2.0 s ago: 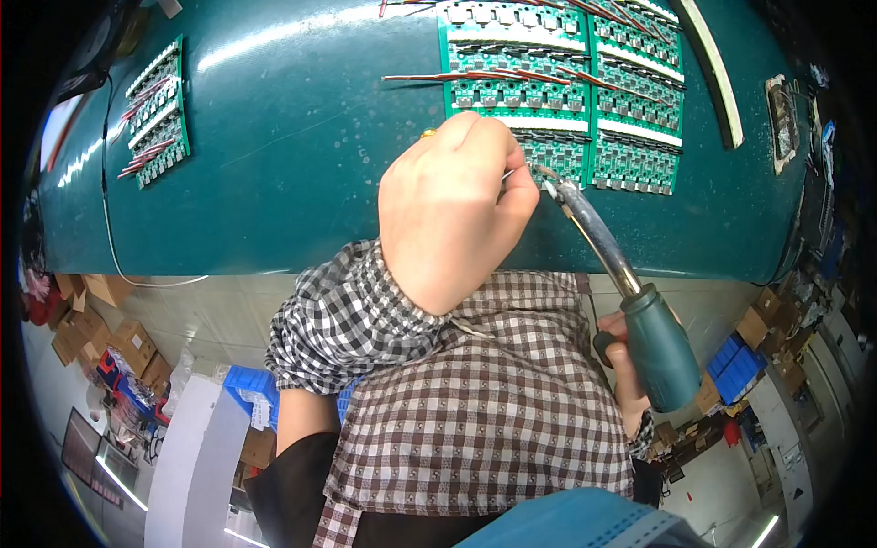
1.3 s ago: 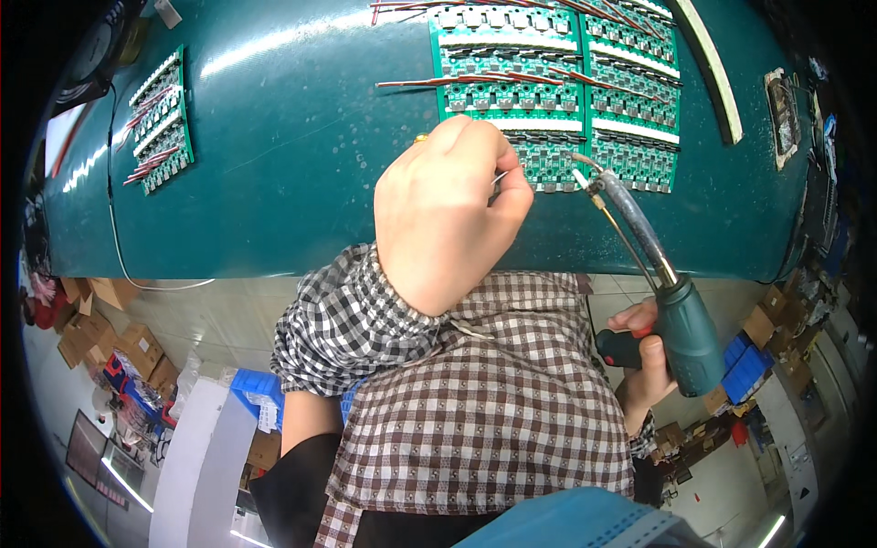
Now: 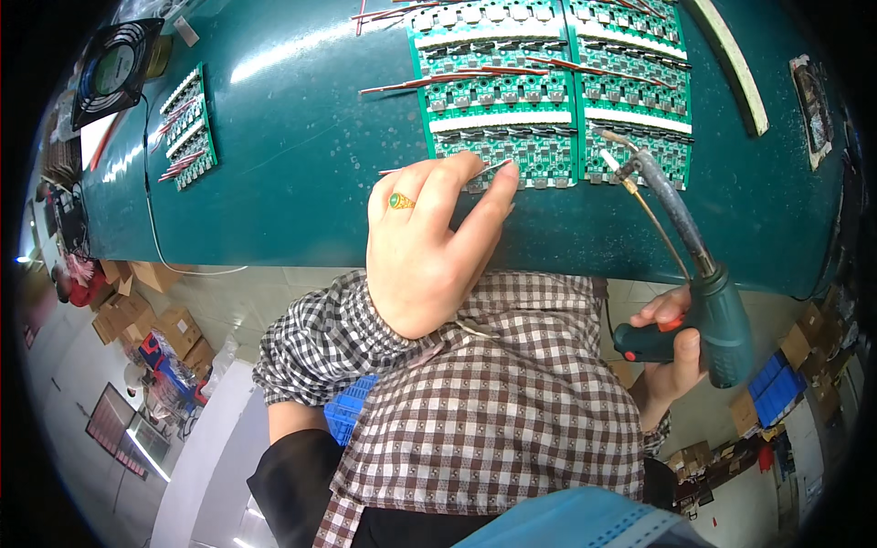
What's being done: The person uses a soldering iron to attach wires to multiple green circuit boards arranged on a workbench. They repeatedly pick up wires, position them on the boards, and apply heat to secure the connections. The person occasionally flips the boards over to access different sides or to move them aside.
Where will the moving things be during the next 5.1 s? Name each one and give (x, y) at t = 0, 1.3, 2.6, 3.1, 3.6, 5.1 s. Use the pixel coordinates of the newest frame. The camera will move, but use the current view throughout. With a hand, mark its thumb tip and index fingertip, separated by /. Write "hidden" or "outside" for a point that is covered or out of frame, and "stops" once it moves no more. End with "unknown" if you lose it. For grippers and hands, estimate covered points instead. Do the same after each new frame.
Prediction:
green soldering gun: (711, 288) (712, 294) (721, 286) (715, 276) (745, 228) (737, 166)
short red and white wire: (362, 14) (362, 14) (362, 14) (362, 14) (364, 9) (618, 215)
left hand: (481, 216)/(513, 174) (491, 207)/(512, 174) (529, 167)/(531, 125) (496, 99)/(527, 98) (351, 36)/(344, 19) (592, 240)/(613, 230)
right hand: (684, 339)/(676, 295) (686, 348)/(680, 298) (694, 349)/(675, 290) (678, 347)/(656, 285) (721, 303)/(694, 235) (641, 223)/(688, 168)

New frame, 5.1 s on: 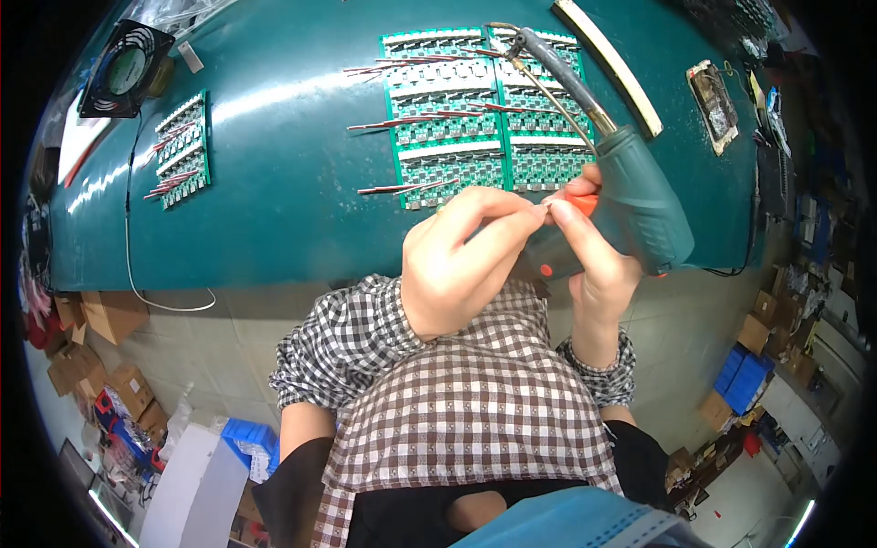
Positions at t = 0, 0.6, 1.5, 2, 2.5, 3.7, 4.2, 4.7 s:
green soldering gun: (621, 151) (623, 164) (626, 159) (655, 198) (664, 240) (636, 261) (626, 272) (610, 279)
short red and white wire: (540, 208) (523, 223) (522, 222) (444, 213) (419, 186) (463, 193) hidden hidden
left hand: (523, 227)/(535, 209) (535, 220)/(526, 209) (536, 216)/(525, 208) (475, 200)/(464, 192) (432, 179)/(428, 173) (462, 186)/(460, 180) (458, 180)/(459, 175) (458, 179)/(456, 176)
right hand: (557, 206)/(586, 163) (555, 214)/(585, 177) (552, 210)/(588, 170) (607, 233)/(622, 201) (647, 287)/(640, 233) (619, 308)/(606, 277) (601, 322)/(603, 285) (572, 328)/(590, 289)

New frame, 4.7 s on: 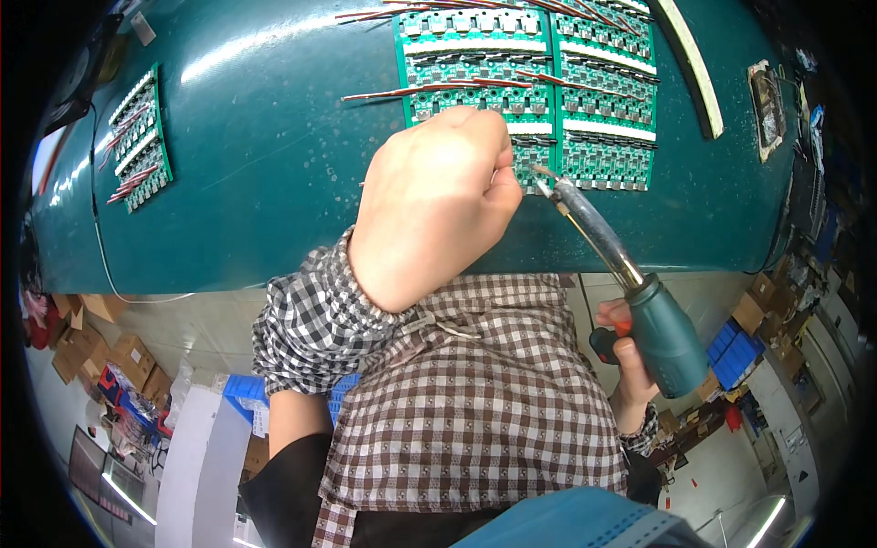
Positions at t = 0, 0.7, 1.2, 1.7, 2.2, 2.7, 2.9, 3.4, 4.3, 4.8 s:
right hand: (599, 344)/(622, 298) (593, 342)/(613, 306) (581, 344)/(610, 309) (583, 345)/(614, 312) (578, 344)/(613, 311) (583, 344)/(616, 313) (582, 345)/(615, 311) (590, 345)/(612, 309) stops

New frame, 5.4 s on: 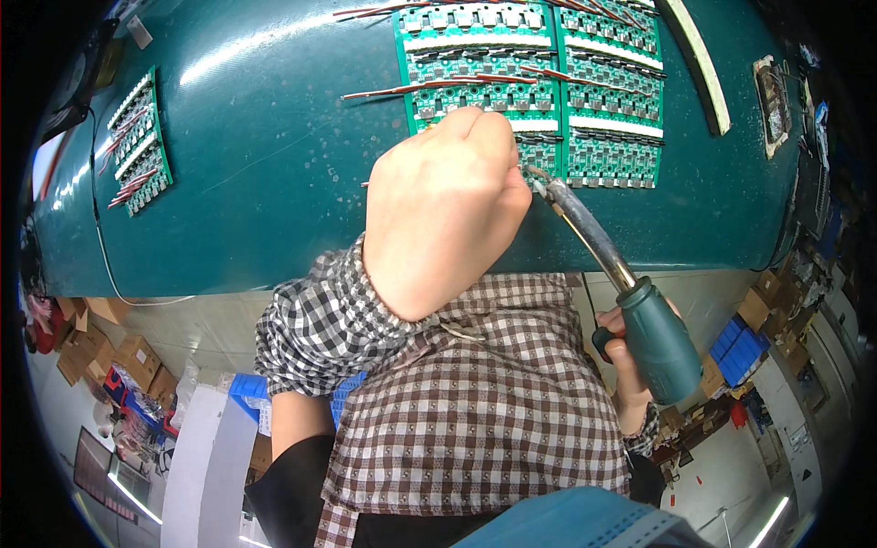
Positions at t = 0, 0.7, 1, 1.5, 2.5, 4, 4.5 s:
green soldering gun: (637, 297) (639, 300) (641, 300) (637, 300) (654, 299) (711, 246) (712, 242)
short red and white wire: hidden hidden hidden hidden hidden (497, 178) (518, 192)
left hand: (492, 167)/(496, 164) (494, 165)/(495, 163) (492, 166)/(493, 163) (495, 166)/(497, 166) (492, 168)/(496, 165) (509, 237)/(526, 220) (509, 229)/(528, 215)
right hand: (588, 342)/(613, 313) (590, 344)/(616, 316) (594, 346)/(615, 312) (589, 346)/(611, 317) (618, 347)/(628, 307) (711, 292)/(672, 246) (715, 287)/(672, 243)

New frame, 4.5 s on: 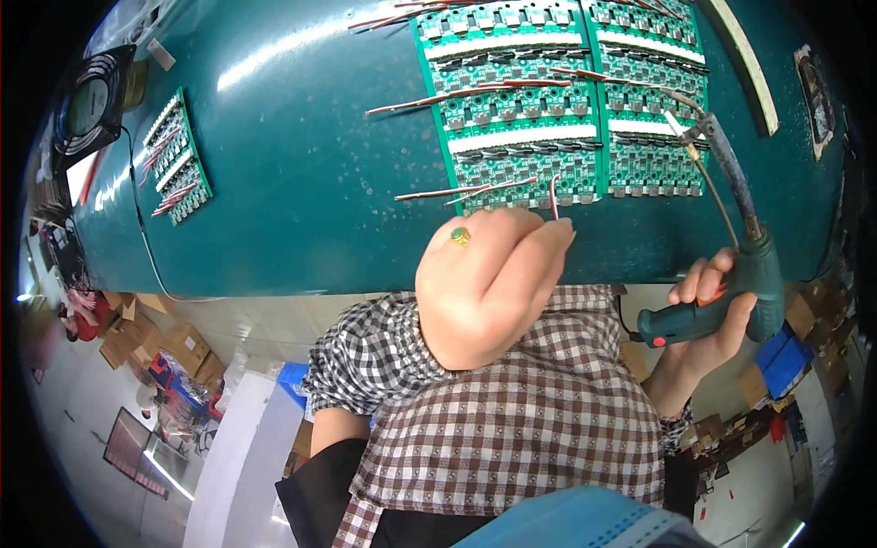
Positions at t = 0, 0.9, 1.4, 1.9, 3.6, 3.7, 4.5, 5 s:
green soldering gun: (756, 253) (767, 222) (771, 192) (771, 176) (766, 172) (767, 178) (773, 200) (775, 202)
green circuit board panel: (513, 89) (513, 89) (478, 83) (370, 54) outside (506, 20) (482, 76) (496, 88)
short red and white wire: (554, 199) (520, 179) stops
left hand: (545, 237)/(561, 225) (466, 136)/(465, 87) (432, 40)/outside (138, 216)/(117, 154) (83, 205)/(80, 113) (116, 168)/(116, 87) outside (563, 204)/(567, 92)
right hand: (757, 304)/(717, 252) (771, 264)/(735, 217) (774, 233)/(737, 186) (778, 206)/(744, 164) (768, 206)/(736, 169) (771, 207)/(738, 169) (775, 247)/(740, 197) (777, 250)/(741, 200)

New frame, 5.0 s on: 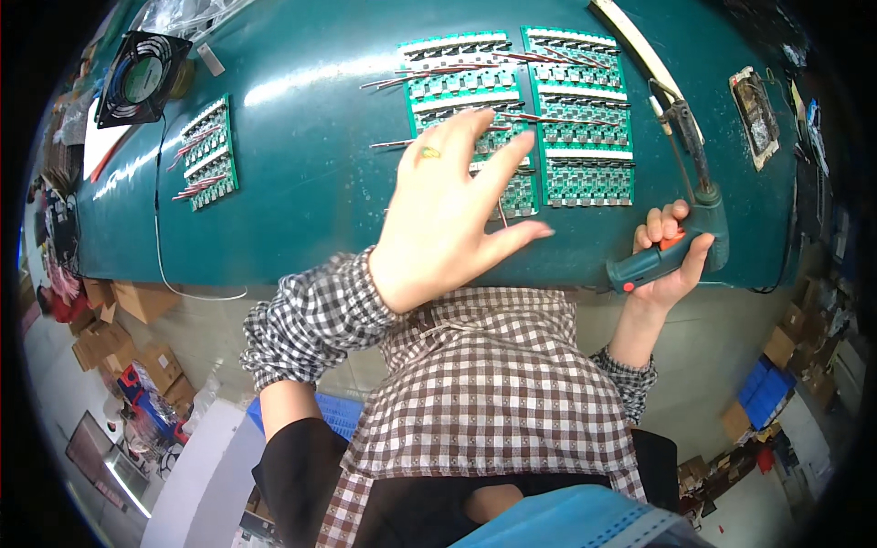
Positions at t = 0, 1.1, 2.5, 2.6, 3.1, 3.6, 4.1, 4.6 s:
green soldering gun: (706, 204) (718, 200) (698, 277) (697, 286) (660, 297) (649, 305) (634, 310) (628, 312)
short red and white wire: hidden outside (484, 182) (492, 200) (499, 201) (505, 202) stops
left hand: (520, 212)/(521, 128) (379, 4)/(362, 2) (496, 191)/(495, 184) (499, 197)/(496, 188) (509, 197)/(508, 195) stops
right hand: (713, 243)/(676, 209) (724, 243)/(687, 209) (689, 327)/(669, 276) (683, 332)/(669, 283) (639, 342)/(637, 300) (617, 346)/(627, 311) (590, 347)/(613, 320) (583, 349)/(611, 322)

